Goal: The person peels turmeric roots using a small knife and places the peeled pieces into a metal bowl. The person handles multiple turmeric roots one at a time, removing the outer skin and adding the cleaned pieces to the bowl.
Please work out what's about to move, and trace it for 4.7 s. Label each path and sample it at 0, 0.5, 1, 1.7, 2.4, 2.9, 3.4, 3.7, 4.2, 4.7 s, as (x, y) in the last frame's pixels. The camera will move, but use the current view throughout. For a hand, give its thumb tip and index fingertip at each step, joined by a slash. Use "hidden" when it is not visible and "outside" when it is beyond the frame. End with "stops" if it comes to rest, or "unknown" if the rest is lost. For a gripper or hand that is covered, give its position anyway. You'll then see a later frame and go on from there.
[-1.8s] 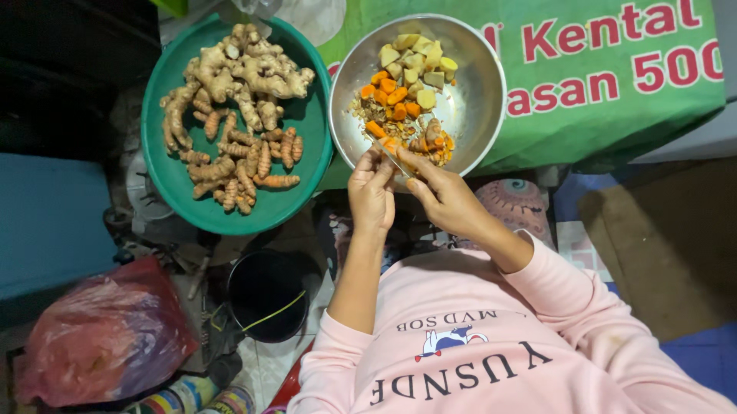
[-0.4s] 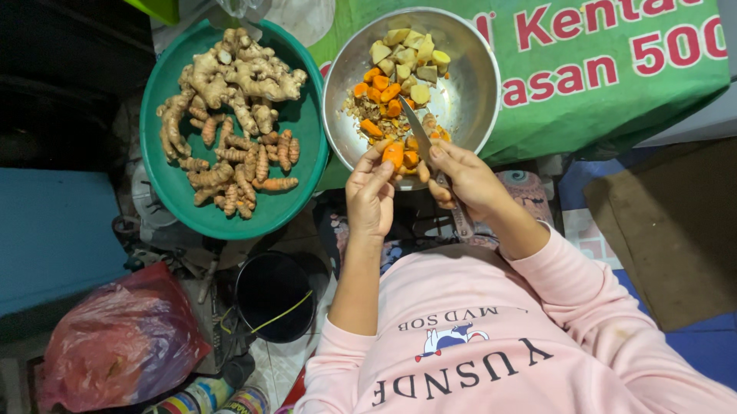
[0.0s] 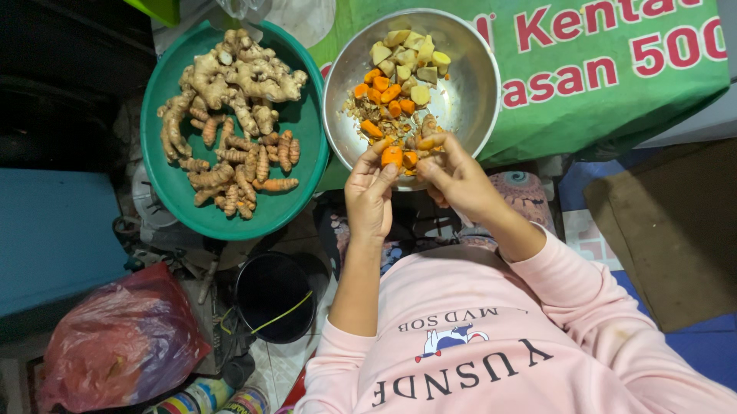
small knife: (438, 168) (427, 166) (419, 180) (427, 175) (422, 179) (415, 185) (415, 183) (416, 176) (419, 174) (430, 165)
stubby orange turmeric piece: (391, 156) (392, 156) (387, 158) (389, 159) (385, 157) (378, 156) (383, 158) (394, 166) (398, 171) (394, 160)
right hand: (421, 165)/(420, 147) (424, 162)/(410, 140) (411, 183)/(402, 147) (417, 168)/(400, 146) (413, 181)/(405, 145) (406, 190)/(394, 156) (408, 189)/(399, 153) (410, 178)/(408, 153) (413, 172)/(408, 150) (430, 157)/(420, 131)

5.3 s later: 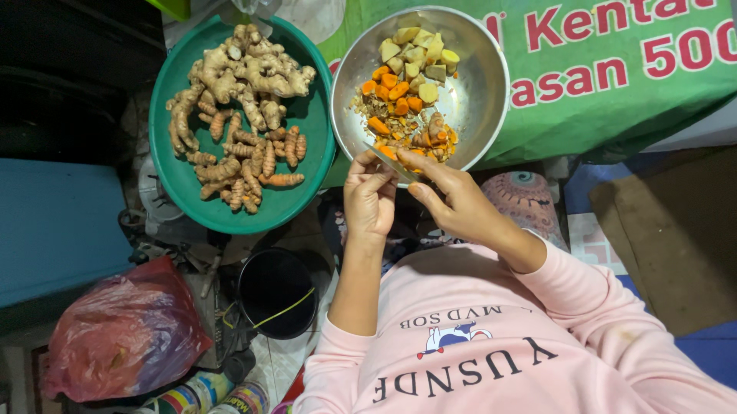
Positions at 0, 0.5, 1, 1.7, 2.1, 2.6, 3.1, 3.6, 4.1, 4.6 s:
small knife: (423, 183) (421, 182) (424, 183) (424, 180) (426, 183) (425, 175) (439, 162) (437, 165) (428, 182) (427, 187)
stubby orange turmeric piece: (387, 158) (391, 159) (391, 156) (395, 161) (394, 159) (402, 163) (396, 154) (398, 160) (392, 157) (391, 156)
left hand: (386, 166)/(375, 153) (391, 169)/(379, 156) (391, 168)/(384, 146) (396, 170)/(390, 151) (396, 171)/(389, 149) (405, 172)/(398, 151) (394, 171)/(385, 142) stops
right hand: (413, 188)/(402, 151) (411, 184)/(406, 157) (416, 187)/(406, 157) (413, 178)/(411, 154) (418, 186)/(410, 155) (419, 177)/(413, 152) (441, 153)/(425, 153) (435, 158)/(423, 146) (421, 189)/(412, 151) (417, 193)/(406, 161)

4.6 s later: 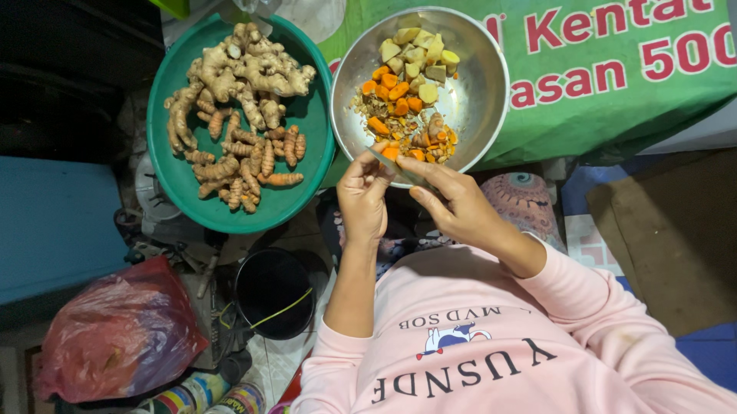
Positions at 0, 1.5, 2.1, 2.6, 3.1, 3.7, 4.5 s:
small knife: (425, 186) (427, 185) (434, 185) (440, 172) (424, 185) stops
right hand: (414, 193)/(403, 160) (418, 194)/(406, 158) (422, 182)/(405, 158) (430, 168)/(424, 149) (415, 192)/(403, 158) (413, 183)/(410, 156) (417, 189)/(412, 148)

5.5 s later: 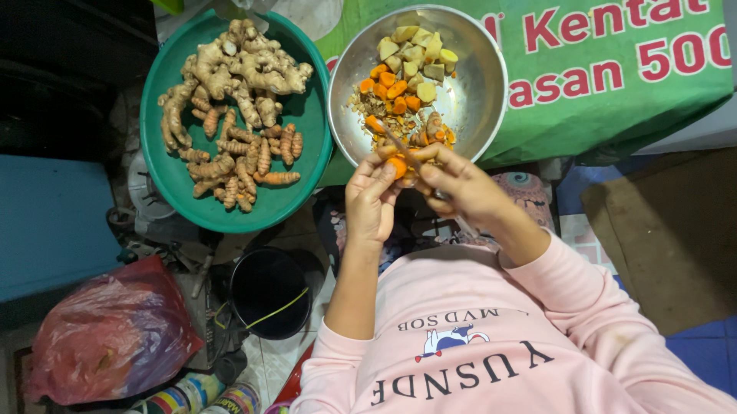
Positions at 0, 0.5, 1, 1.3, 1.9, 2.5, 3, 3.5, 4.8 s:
small knife: (431, 179) (434, 165) (435, 182) (424, 184) (423, 185) (432, 184) (445, 158) (459, 149) (435, 158)
stubby orange turmeric piece: (396, 168) (394, 162) (393, 156) (392, 154) (397, 160) (401, 164) (406, 165) (377, 142) hidden
handful of peeled turmeric chunks: (389, 87) (389, 87) (389, 87) (389, 87) (389, 87) (389, 87) (389, 87) (389, 87) (403, 58)
left hand: (390, 167)/(390, 152) (398, 169)/(390, 147) (392, 165)/(388, 146) (389, 165)/(387, 141) (394, 168)/(391, 144) (390, 173)/(399, 159) (395, 174)/(400, 148) (380, 158)/(365, 130) (441, 101)/(429, 46)
right hand: (424, 167)/(411, 160) (435, 156)/(427, 152) (426, 181)/(415, 148) (421, 189)/(411, 153) (421, 189)/(414, 160) (425, 190)/(414, 167) (458, 150)/(442, 133) (466, 132)/(464, 131) (493, 110)/(485, 101)

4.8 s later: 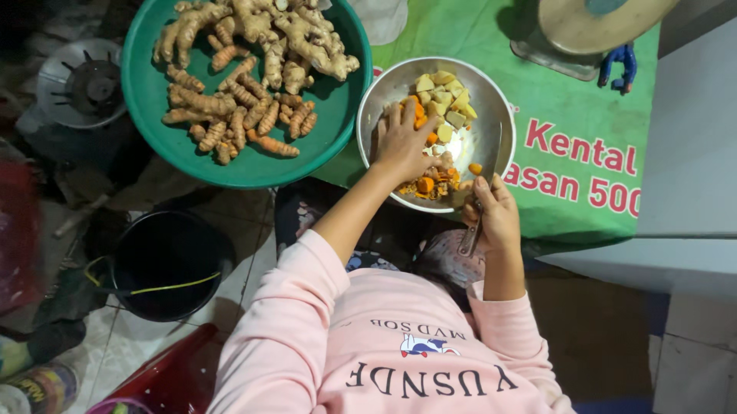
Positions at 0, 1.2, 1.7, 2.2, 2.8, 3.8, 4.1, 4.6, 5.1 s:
small knife: (486, 190) hidden (428, 130) (428, 130) (428, 130) (428, 130) (428, 130) (428, 130) (439, 109)
brown unpeeled turmeric root: (444, 163) (444, 163) (444, 163) (444, 163) (444, 163) (444, 163) (444, 163) (389, 99) (395, 113)
handful of peeled turmeric chunks: (417, 115) (400, 104) (409, 107) (409, 113) (403, 100) (421, 76) (419, 78) (403, 79) (403, 79)
left hand: (435, 160)/(439, 114) (413, 134)/(411, 102) (405, 113)/(409, 76) (401, 116)/(412, 96) (414, 107)/(409, 91) (426, 63)/(418, 67) (424, 53)/(419, 62) (408, 99)/(399, 77) (408, 124)/(411, 105)
right hand: (480, 179)/(474, 170) (458, 122)/(458, 71) (429, 131)/(415, 65) (430, 138)/(418, 116) (448, 141)/(433, 117) (435, 90)/(436, 72) (430, 71)/(425, 59) (406, 142)/(399, 124) (475, 130)/(467, 105)

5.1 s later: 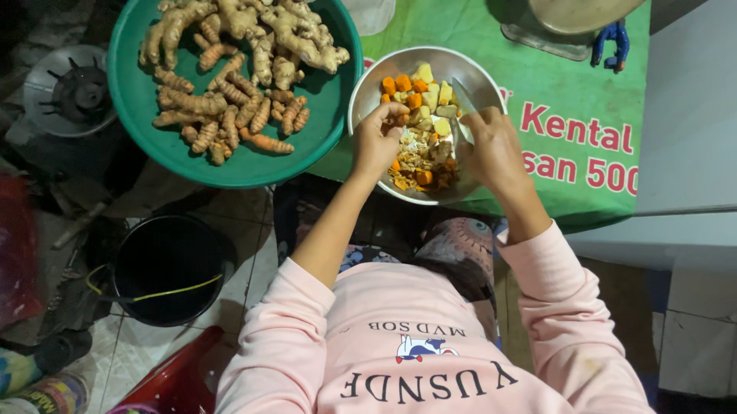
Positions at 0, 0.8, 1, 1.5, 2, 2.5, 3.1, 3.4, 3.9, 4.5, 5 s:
small knife: (477, 124) (488, 136) (501, 132) (506, 135) (511, 140) (527, 124) (554, 119) (556, 113) (570, 106) (542, 117) (561, 129)
brown unpeeled turmeric root: (397, 118) (424, 133) (431, 141) (424, 121) (412, 116) (419, 120) (419, 119) (419, 122) (420, 123) (422, 126) (427, 126)
left hand: (401, 130)/(407, 112) (421, 139)/(422, 121) (431, 146)/(431, 129) (416, 124)/(414, 108) (406, 127)/(402, 102) (406, 137)/(411, 101) (406, 142)/(411, 103) (413, 138)/(411, 108) (414, 137)/(414, 112) (418, 137)/(418, 113) (419, 139)/(424, 115)
right hand: (469, 143)/(464, 118) (455, 140)/(449, 127) (453, 141)/(455, 126) (458, 139)/(443, 143) (454, 149)/(447, 118) (436, 164)/(438, 126) (437, 164)/(437, 126) (436, 158)/(439, 129) (437, 156)/(441, 124) (436, 156)/(437, 125) (443, 165)/(439, 129)

